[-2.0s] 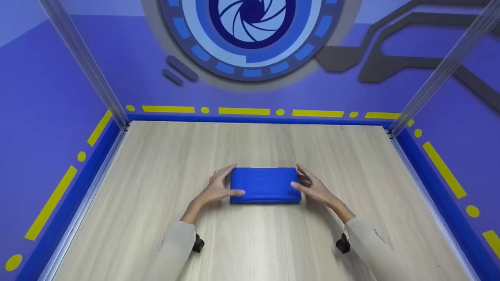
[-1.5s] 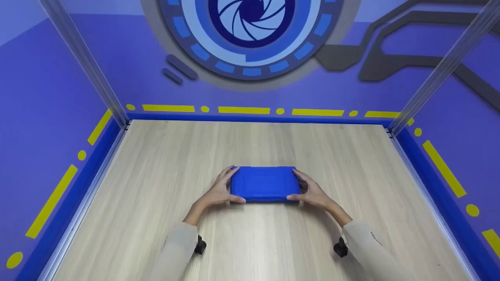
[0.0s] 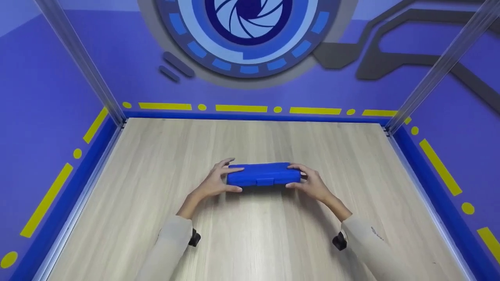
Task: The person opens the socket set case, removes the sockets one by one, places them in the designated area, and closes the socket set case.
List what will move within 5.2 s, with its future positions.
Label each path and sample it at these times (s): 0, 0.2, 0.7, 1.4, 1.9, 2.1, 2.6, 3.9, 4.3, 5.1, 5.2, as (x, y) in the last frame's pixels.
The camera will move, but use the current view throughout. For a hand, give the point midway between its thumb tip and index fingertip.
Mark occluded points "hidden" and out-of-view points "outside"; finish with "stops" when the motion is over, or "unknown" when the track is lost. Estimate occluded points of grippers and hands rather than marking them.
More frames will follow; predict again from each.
blue plastic socket set case: (264, 175) (264, 174) (264, 174) (263, 176) (263, 177) (263, 177) (263, 177) (262, 188) (262, 188) (263, 186) (263, 184)
left hand: (246, 181) (246, 181) (245, 180) (245, 183) (245, 184) (245, 183) (245, 185) (243, 190) (242, 189) (239, 173) (238, 176)
right hand: (290, 179) (291, 177) (291, 178) (267, 189) (268, 186) (268, 186) (264, 194) (291, 191) (292, 195) (297, 170) (297, 164)

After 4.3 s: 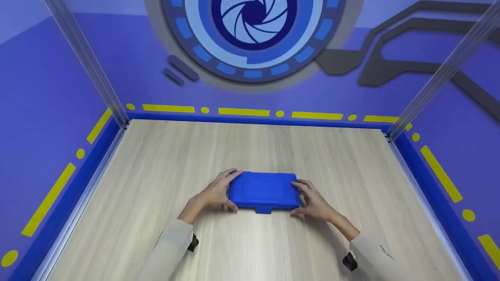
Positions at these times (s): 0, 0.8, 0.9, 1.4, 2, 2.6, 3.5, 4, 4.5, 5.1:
blue plastic socket set case: (264, 191) (265, 189) (265, 187) (264, 182) (264, 180) (265, 190) (263, 198) stops
left hand: (243, 192) (242, 176) (241, 179) (238, 187) (240, 192) (239, 201) (236, 207) stops
right hand: (294, 199) (299, 174) (299, 169) (298, 160) (291, 181) (294, 195) (294, 201) (294, 195) (270, 175) (248, 170)

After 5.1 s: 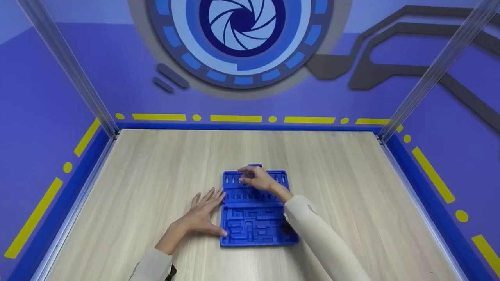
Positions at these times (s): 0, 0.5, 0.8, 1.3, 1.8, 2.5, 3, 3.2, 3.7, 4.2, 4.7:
small metal bit socket: (227, 180) (227, 180) (227, 180) (227, 180) (227, 180) (232, 175) (230, 177) (230, 178) (240, 171) (254, 173) (274, 179)
right hand: (242, 178) (233, 180) (230, 181) (229, 181) (229, 181) (229, 181) (229, 181) (229, 180) (241, 168) (256, 170) (274, 179)

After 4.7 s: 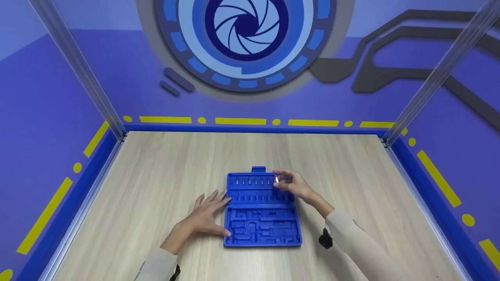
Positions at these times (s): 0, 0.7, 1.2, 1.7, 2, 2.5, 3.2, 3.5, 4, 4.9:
small metal bit socket: (277, 180) (300, 189) (299, 194) stops
right hand: (278, 181) (300, 192) (299, 196) (300, 194) (298, 186) (267, 182) (241, 183) stops

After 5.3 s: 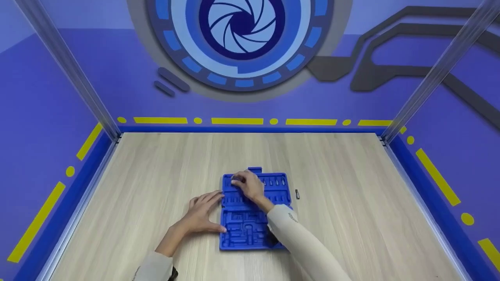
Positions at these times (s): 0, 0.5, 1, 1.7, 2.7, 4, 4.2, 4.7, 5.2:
small metal bit socket: (233, 180) (237, 179) (245, 180) (275, 181) (302, 193) stops
right hand: (235, 182) (239, 181) (247, 182) (275, 184) (304, 195) (289, 182) (274, 182) (247, 183) (243, 184)

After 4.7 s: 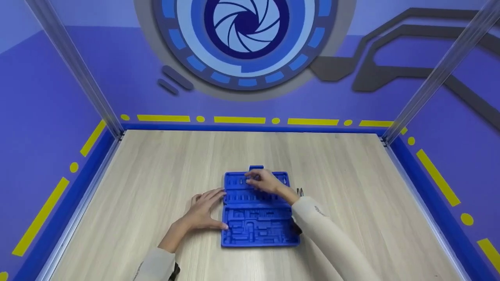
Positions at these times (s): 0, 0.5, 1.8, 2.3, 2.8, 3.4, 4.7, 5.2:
small metal bit socket: (241, 181) (241, 181) (241, 180) (248, 179) (264, 177) (299, 172) (306, 193) (306, 193)
right hand: (249, 182) (244, 182) (245, 182) (251, 180) (265, 178) (300, 174) (308, 195) (308, 195)

